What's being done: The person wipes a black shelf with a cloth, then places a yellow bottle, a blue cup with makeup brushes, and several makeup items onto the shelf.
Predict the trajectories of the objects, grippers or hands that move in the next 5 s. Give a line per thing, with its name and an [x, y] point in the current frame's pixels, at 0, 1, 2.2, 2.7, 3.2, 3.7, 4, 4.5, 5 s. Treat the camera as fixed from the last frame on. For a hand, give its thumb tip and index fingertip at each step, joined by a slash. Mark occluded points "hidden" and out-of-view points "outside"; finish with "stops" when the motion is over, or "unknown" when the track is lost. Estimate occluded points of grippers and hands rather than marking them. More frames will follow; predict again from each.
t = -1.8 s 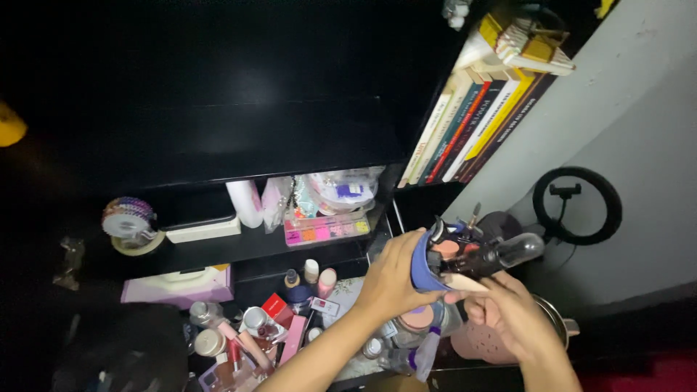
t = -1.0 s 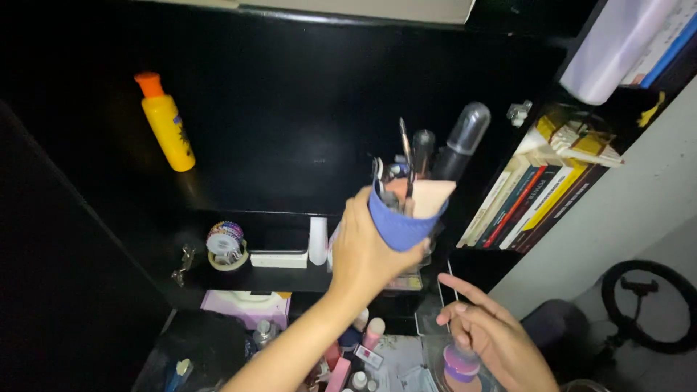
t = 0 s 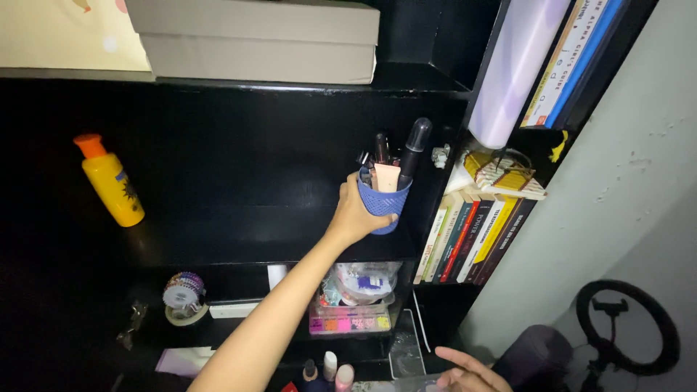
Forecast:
blue cup of makeup tools: [383, 199] [274, 327] outside outside outside outside stops
black brush with clear caps: [414, 150] [414, 150] [414, 150] [414, 150] [414, 150] [414, 150] [356, 360] [351, 348] [294, 234]
left hand: [394, 219]/[363, 175] [303, 344]/[242, 290] outside/[365, 381] outside/[360, 380] outside/[364, 385] outside/[355, 384] outside/[330, 380] [352, 372]/[344, 347] [287, 241]/[287, 229]
right hand: [457, 374]/[440, 352] [444, 386]/[427, 363] outside outside outside [400, 370]/[398, 356] [363, 380]/[372, 366] [378, 340]/[375, 342] [401, 344]/[389, 336]

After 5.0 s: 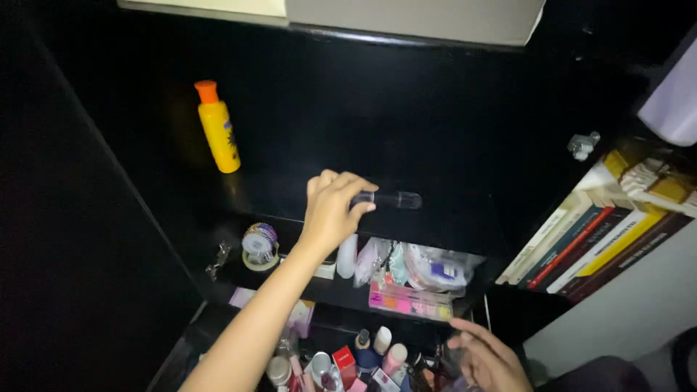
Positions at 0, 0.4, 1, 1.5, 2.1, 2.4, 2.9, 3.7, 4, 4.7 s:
black brush with clear caps: [379, 199] [370, 180] [370, 175] [360, 177] [366, 177] stops
dark eyebrow pencil with clear cap: hidden hidden [433, 347] [408, 208] [370, 195] [402, 194] [415, 201] [402, 200] stops
thin purple makeup brush: [457, 376] [457, 376] [457, 376] [457, 376] [457, 376] [457, 376] [470, 361] [440, 214] [411, 200] [402, 198]
left hand: [372, 205]/[375, 192] [360, 189]/[362, 175] [358, 182]/[358, 166] [330, 192]/[348, 178] [346, 195]/[361, 182] [370, 211]/[380, 197] [380, 219]/[393, 202] [378, 231]/[381, 207] [371, 211]/[374, 197] [379, 209]/[383, 193]
right hand: [468, 333]/[454, 322] [478, 352]/[474, 339] [433, 355]/[441, 357] [429, 217]/[411, 199] [393, 195]/[391, 190] [464, 340]/[465, 331] [476, 366]/[473, 355] [480, 225]/[485, 214] [440, 207]/[443, 200] [454, 272]/[457, 285]

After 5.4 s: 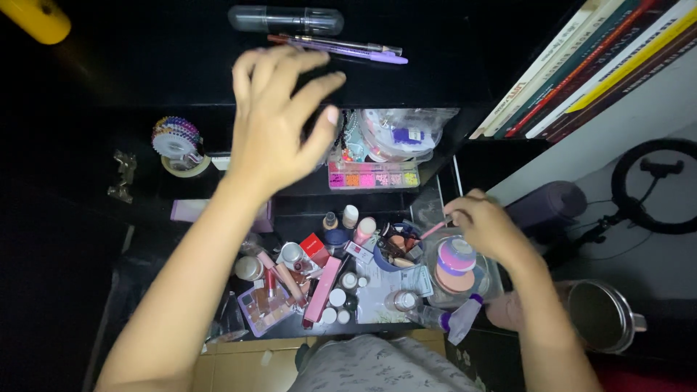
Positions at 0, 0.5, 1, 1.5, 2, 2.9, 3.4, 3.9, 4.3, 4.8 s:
pink makeup pencil: [436, 228] [430, 179] [380, 155] [326, 59] [330, 57] [318, 55] stops
eyelash curler: hidden hidden hidden hidden hidden [431, 39] [408, 56] stops
gray nail buffer: hidden hidden hidden hidden hidden hidden hidden hidden [427, 223] [381, 218]
left hand: [333, 107]/[339, 77] [376, 189]/[375, 184] [330, 182]/[335, 165] [271, 51]/[277, 55] [293, 43]/[277, 39] [314, 106]/[333, 77] [345, 88]/[340, 55] [343, 186]/[350, 171] [356, 213]/[365, 195] [357, 234]/[355, 211]
right hand: [458, 215]/[445, 214] [483, 171]/[479, 157] [446, 144]/[441, 129] [381, 68]/[382, 59] [424, 247]/[420, 227] [462, 60]/[456, 45] [438, 75]/[438, 53] [418, 247]/[421, 246] [447, 220]/[450, 211] [425, 210]/[419, 202]

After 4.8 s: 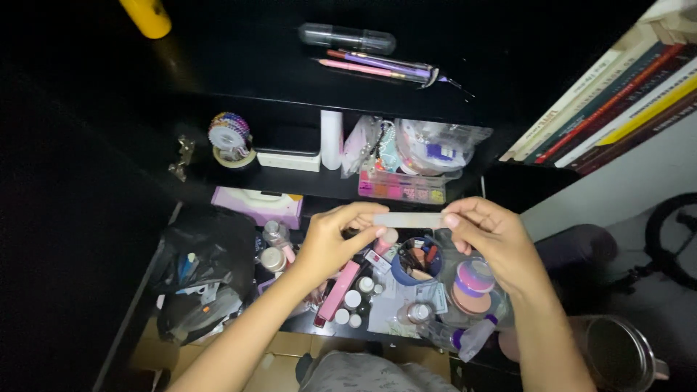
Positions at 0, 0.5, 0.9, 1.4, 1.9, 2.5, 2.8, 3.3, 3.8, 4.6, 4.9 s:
gray nail buffer: [408, 220] [352, 189] [334, 99] [351, 86] stops
red and silver lip pen: [431, 254] [431, 254] [431, 254] [431, 254] [437, 253] [419, 211] [377, 215] [318, 233] [285, 243] [209, 288] [205, 286]
left hand: [384, 232]/[385, 210] [322, 200]/[319, 175] [302, 93]/[294, 92] [320, 71]/[314, 52] [339, 145]/[347, 146] [372, 235]/[373, 216] [333, 229]/[332, 206] [269, 248]/[271, 236] [238, 265]/[233, 246] [188, 347]/[185, 323] [185, 341]/[185, 329]
right hand: [449, 219]/[444, 212] [389, 202]/[390, 184] [368, 111]/[367, 95] [444, 241]/[433, 238] [446, 248]/[442, 247] [461, 208]/[459, 191] [421, 219]/[419, 202] [368, 233]/[361, 219] [337, 232]/[328, 235] [217, 299]/[207, 298] [214, 292]/[217, 290]

